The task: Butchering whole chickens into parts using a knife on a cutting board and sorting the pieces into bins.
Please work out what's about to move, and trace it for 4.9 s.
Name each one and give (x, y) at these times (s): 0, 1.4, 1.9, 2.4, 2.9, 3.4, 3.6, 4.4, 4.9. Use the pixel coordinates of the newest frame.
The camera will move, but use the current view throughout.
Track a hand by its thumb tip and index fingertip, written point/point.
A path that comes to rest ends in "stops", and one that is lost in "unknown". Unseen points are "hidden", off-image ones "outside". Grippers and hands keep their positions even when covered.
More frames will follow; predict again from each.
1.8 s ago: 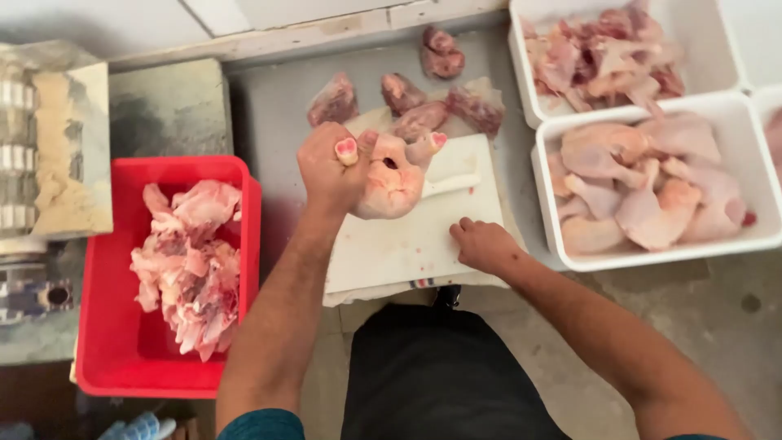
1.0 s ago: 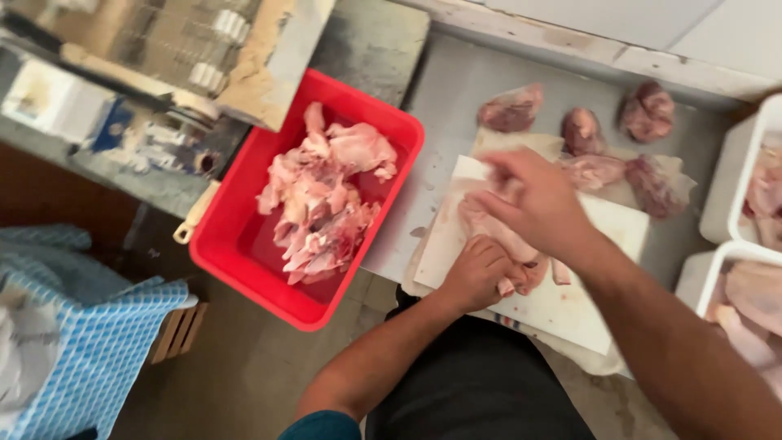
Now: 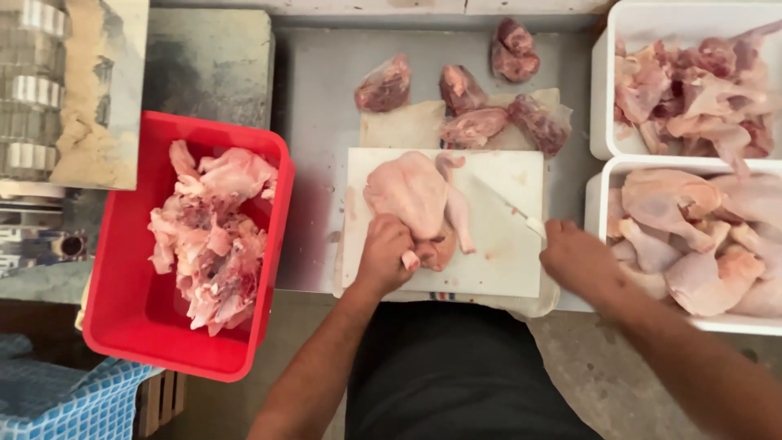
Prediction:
raw chicken carcass: (413, 202) (429, 217) (443, 217) (465, 220) stops
white-handled knife: (519, 214) (514, 248) stops
left hand: (427, 255)/(408, 252) (403, 286)/(393, 260) (402, 224)/(398, 192) (416, 202)/(402, 201) (395, 218)/(397, 199) (380, 234)/(385, 224) (375, 235)/(378, 226) (354, 209)/(351, 202) (220, 234)/(177, 213)
right hand: (562, 255)/(561, 242) (496, 191)/(491, 207) (503, 195)/(494, 202) (541, 187)/(538, 205) (554, 188)/(550, 207) (536, 206)/(538, 215) (534, 225)/(535, 215) (557, 238)/(553, 236) (538, 261)/(542, 233)

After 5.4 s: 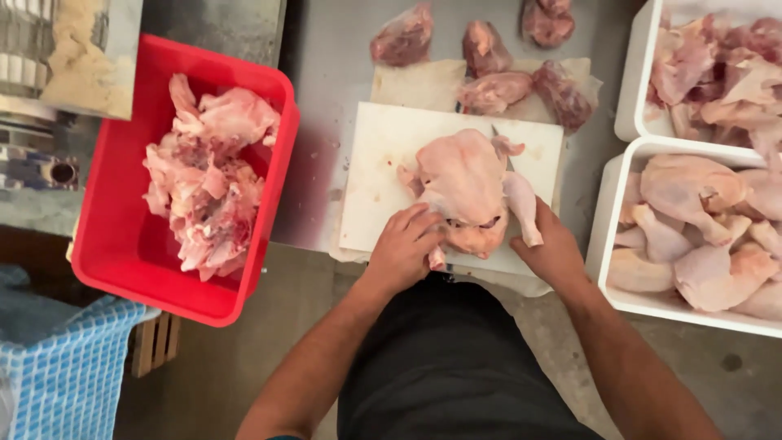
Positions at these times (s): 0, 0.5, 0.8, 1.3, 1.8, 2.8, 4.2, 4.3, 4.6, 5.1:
raw chicken carcass: (464, 186) (456, 188) (447, 189) (440, 189) (452, 190) (459, 186) (455, 181) (458, 179) (455, 182) (449, 190)
white-handled knife: (497, 134) (454, 247) (446, 258) (421, 231) (463, 273) (539, 288) (523, 181) stops
small plastic bag of giblets: hidden hidden hidden hidden hidden hidden hidden hidden (499, 209) (519, 47)
left hand: (437, 254)/(448, 234) (435, 262)/(437, 254) (428, 265)/(431, 256) (415, 263)/(413, 265) (424, 270)/(429, 262) (484, 208)/(480, 150) (471, 193)/(461, 141) (470, 195)/(459, 141) (464, 203)/(461, 142) (443, 192)/(461, 147)
right hand: (508, 239)/(531, 195) (481, 292)/(475, 248) (500, 310)/(473, 267) (481, 274)/(449, 230) (541, 316)/(502, 269) (528, 303)/(517, 272) (459, 216)/(470, 222) (463, 215)/(474, 224) (509, 221)/(518, 235) (521, 220)/(540, 202)

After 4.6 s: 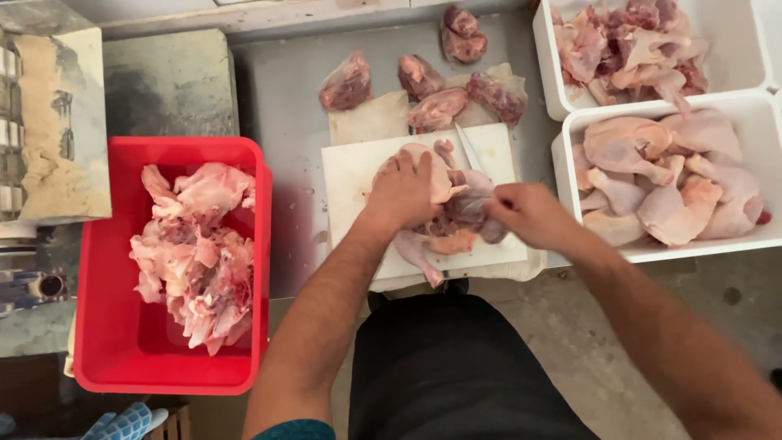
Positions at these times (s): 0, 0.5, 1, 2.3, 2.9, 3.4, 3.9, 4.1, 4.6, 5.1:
raw chicken carcass: (430, 192) (428, 200) (403, 212) (413, 209) (458, 188) (451, 183) (439, 186) (436, 189) (436, 189) (427, 189)
white-handled knife: (472, 153) (472, 153) (530, 195) (550, 205) (520, 282) (486, 252) (447, 229) (452, 248) (517, 162) (495, 155)
small plastic bag of giblets: (477, 205) (448, 66) stops
left hand: (444, 207)/(425, 155) (423, 203)/(426, 159) (384, 207)/(418, 177) (416, 202)/(419, 170) (468, 195)/(468, 196) (450, 178)/(445, 181) (443, 183)/(438, 185) (438, 186)/(433, 188) (440, 179)/(430, 182) (417, 197)/(372, 180)
right hand: (488, 209)/(500, 220) (498, 209)/(509, 189) (546, 232)/(551, 210) (568, 240)/(569, 221) (503, 315)/(520, 321) (464, 269)/(468, 283) (441, 250)/(457, 251) (456, 279)/(472, 262) (513, 187)/(529, 177) (450, 187)/(458, 173)

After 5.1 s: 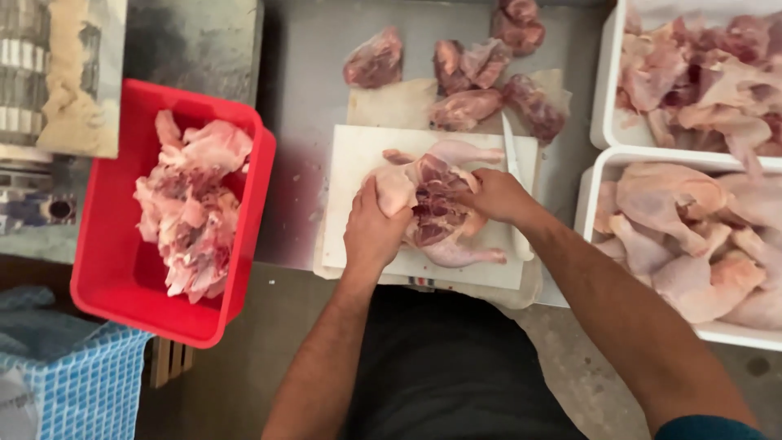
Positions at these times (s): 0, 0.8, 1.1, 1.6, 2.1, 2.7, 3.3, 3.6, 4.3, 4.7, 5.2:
raw chicken carcass: (425, 200) (401, 210) (403, 206) (403, 205) (451, 195) (480, 184) (453, 172) (476, 184) stops
white-handled knife: (513, 169) (513, 169) (513, 169) (512, 178) (547, 231) (546, 224) (480, 231) (484, 263) (475, 269) (385, 236) (364, 226)
chicken leg quarter: hidden hidden hidden hidden hidden hidden hidden (299, 124) (357, 234) (371, 235) (380, 230)
chicken leg quarter: hidden hidden hidden hidden hidden hidden hidden (380, 172) (410, 190) stops
left hand: (409, 210)/(371, 178) (338, 164)/(386, 174) (390, 261)/(383, 236) (387, 231)/(382, 225) (405, 181)/(415, 170) (466, 162)/(482, 141) (420, 114)/(421, 90) (317, 144)/(308, 139) (376, 256)/(336, 219) (403, 248)/(357, 214) (401, 255)/(361, 215)
right hand: (451, 203)/(468, 187) (410, 228)/(407, 201) (412, 240)/(416, 221) (510, 231)/(528, 191) (571, 279)/(557, 240) (551, 236)/(526, 212) (494, 229)/(471, 220) (498, 275)/(481, 249) (499, 309)/(508, 273) (418, 261)/(440, 256) (397, 241)/(425, 237)

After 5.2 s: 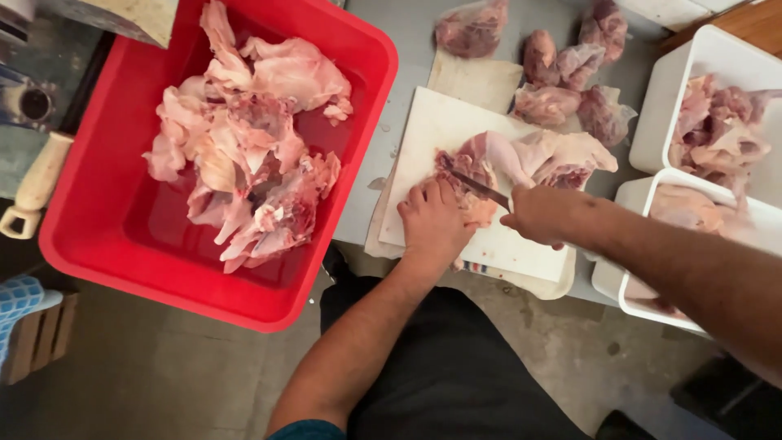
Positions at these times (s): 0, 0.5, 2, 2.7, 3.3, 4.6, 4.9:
white-handled knife: (491, 194) (477, 193) (487, 219) (482, 225) (482, 230) (475, 223) (488, 199)
chicken leg quarter: (455, 202) (447, 195) (456, 201) (460, 203) (461, 202) (440, 218) (465, 185)
left hand: (469, 231)/(441, 182) (468, 227)/(445, 180) (468, 221)/(447, 174) (468, 222)/(450, 179) (466, 222)/(447, 175) (409, 230)/(419, 191) (443, 181)/(456, 160)
right hand: (502, 216)/(525, 215) (477, 225)/(502, 221) (514, 249)/(514, 228) (501, 257)/(501, 234) (504, 263)/(505, 244) (503, 266)/(502, 250) (507, 238)/(506, 224)

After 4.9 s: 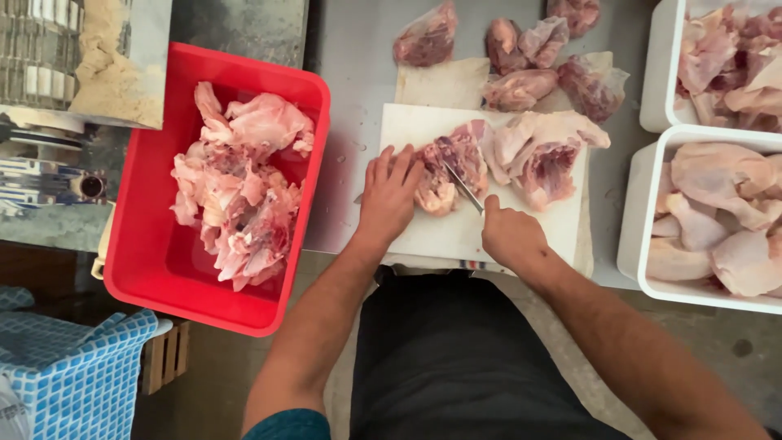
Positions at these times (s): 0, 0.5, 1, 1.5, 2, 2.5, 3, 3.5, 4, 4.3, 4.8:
white-handled knife: (469, 194) (518, 241) (445, 234) (493, 248) (500, 261) (537, 307) (690, 325) outside outside outside outside
chicken leg quarter: (425, 186) (411, 191) (407, 195) (408, 194) (408, 194) (412, 191) (494, 192) (752, 228) (716, 230) (718, 243) (709, 251)
small chicken leg-end trimming: hidden (427, 234) (423, 244) (409, 255) hidden hidden hidden hidden hidden hidden hidden
left hand: (412, 185)/(421, 164) (432, 231)/(426, 228) (425, 242)/(421, 239) (409, 255)/(405, 258) (334, 252)/(316, 233) (394, 211)/(377, 204) (482, 236)/(485, 239) (687, 215)/(686, 226) (751, 166)/(777, 169) (732, 274)/(739, 232) (631, 194)/(628, 200)
right hand: (493, 230)/(494, 216) (528, 278)/(541, 258) (471, 253)/(481, 243) (523, 273)/(532, 257) (506, 297)/(522, 283) (529, 341)/(544, 337) (685, 358)/(689, 359) outside outside outside (770, 363)/(768, 362)

